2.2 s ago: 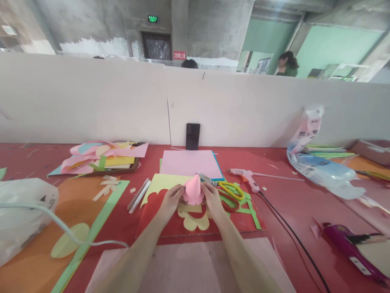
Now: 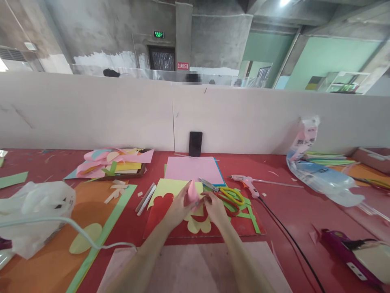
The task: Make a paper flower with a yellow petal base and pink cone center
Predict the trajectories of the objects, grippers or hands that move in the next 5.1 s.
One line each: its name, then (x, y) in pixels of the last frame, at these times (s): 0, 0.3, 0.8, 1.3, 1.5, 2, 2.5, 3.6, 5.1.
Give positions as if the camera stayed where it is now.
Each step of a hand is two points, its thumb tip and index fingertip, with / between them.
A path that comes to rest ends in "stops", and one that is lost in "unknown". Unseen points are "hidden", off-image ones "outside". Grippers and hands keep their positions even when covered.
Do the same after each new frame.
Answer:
pink paper cone: (193, 193) (193, 193) (192, 198) (191, 197) (191, 197) (191, 193) (176, 182) hidden (194, 195)
yellow paper petal ring: (197, 218) (197, 218) (197, 218) (197, 218) (197, 218) (195, 216) (193, 213) (197, 192) (194, 204)
left hand: (197, 201)/(193, 184) (195, 201)/(192, 183) (187, 192)/(189, 182) (159, 186)/(161, 180) (179, 189)/(178, 181) (193, 200)/(187, 181) (181, 187)/(170, 175) unknown
right hand: (206, 197)/(201, 195) (206, 197)/(201, 195) (205, 198)/(201, 195) (210, 196)/(204, 193) (212, 196)/(209, 192) (207, 206)/(205, 196) (203, 202)/(203, 193) (211, 190)/(207, 189) (209, 199)/(205, 194)

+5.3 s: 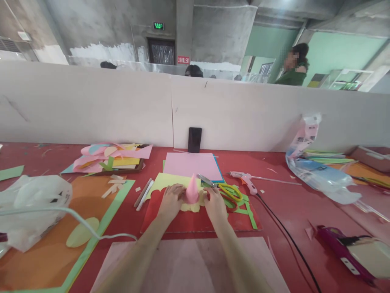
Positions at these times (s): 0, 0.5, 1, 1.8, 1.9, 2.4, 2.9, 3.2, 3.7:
pink hot glue gun: (245, 177) (245, 177) (245, 177) (245, 177) (245, 177) (246, 179) (238, 180) (247, 171) (225, 173)
right hand: (208, 196)/(203, 191) (224, 193)/(223, 191) (237, 197)/(239, 196) (229, 190)/(230, 193) (232, 188)/(233, 190) (252, 189)/(256, 189) (243, 189)/(246, 190) (247, 183)/(249, 185) (224, 184)/(223, 188)

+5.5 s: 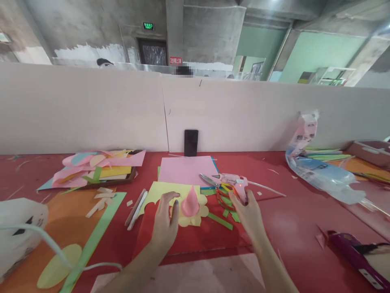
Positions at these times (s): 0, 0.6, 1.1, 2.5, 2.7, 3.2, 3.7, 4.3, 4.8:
yellow paper petal ring: (191, 211) (192, 208) (189, 204) stops
pink hot glue gun: hidden (229, 201) (226, 201) (228, 201) (229, 201) (228, 201) (230, 200) (220, 204) (218, 204)
left hand: (175, 204)/(179, 197) (193, 209)/(183, 186) (184, 205)/(181, 193) (190, 219)/(192, 221) (186, 219)/(192, 219) (183, 219)/(189, 216) (185, 213)/(184, 215) stops

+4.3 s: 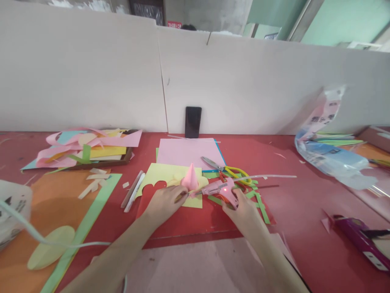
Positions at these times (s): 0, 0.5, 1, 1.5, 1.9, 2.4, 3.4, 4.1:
pink hot glue gun: (225, 188) (223, 188) (227, 187) (229, 186) (245, 182) (233, 184) (238, 182) (244, 179)
left hand: (185, 195)/(184, 197) (185, 195)/(184, 198) (185, 195)/(184, 199) (187, 197)/(187, 200) (193, 205)/(193, 200) (186, 201)/(193, 199) (208, 217)/(207, 199) (197, 162)/(203, 161)
right hand: (226, 202)/(229, 197) (225, 202)/(227, 196) (228, 200)/(231, 196) (228, 198)/(234, 194) (240, 193)/(247, 190) (230, 195)/(237, 195) (233, 193)/(239, 190) (238, 190)/(245, 190)

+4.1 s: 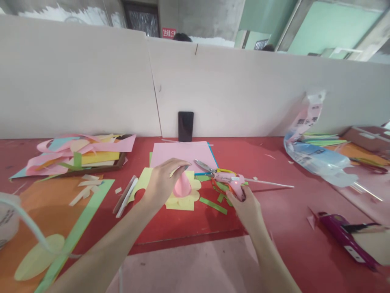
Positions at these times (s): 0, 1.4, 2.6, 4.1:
yellow paper petal ring: (183, 193) (182, 203) (180, 196) (179, 196)
pink hot glue gun: (234, 181) (235, 179) (239, 177) (214, 191)
left hand: (186, 166)/(192, 165) (185, 171)/(186, 166) (178, 207)/(179, 211) (175, 206)/(175, 211)
right hand: (228, 191)/(235, 192) (229, 190)/(235, 191) (233, 189)/(238, 192) (217, 203)/(217, 195)

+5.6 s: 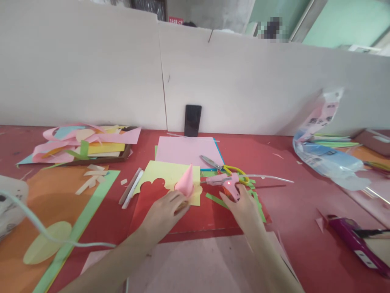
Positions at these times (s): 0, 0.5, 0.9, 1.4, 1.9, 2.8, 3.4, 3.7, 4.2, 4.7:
pink hot glue gun: (229, 182) (240, 179) (226, 184) stops
right hand: (224, 193)/(232, 188) (232, 188)/(241, 189) (221, 193)/(229, 191) (221, 191)/(227, 190) (221, 191)/(227, 188) (220, 192)/(227, 188) (220, 195)/(228, 193) (221, 195)/(228, 193) (221, 193)/(229, 190) (221, 195)/(229, 193)

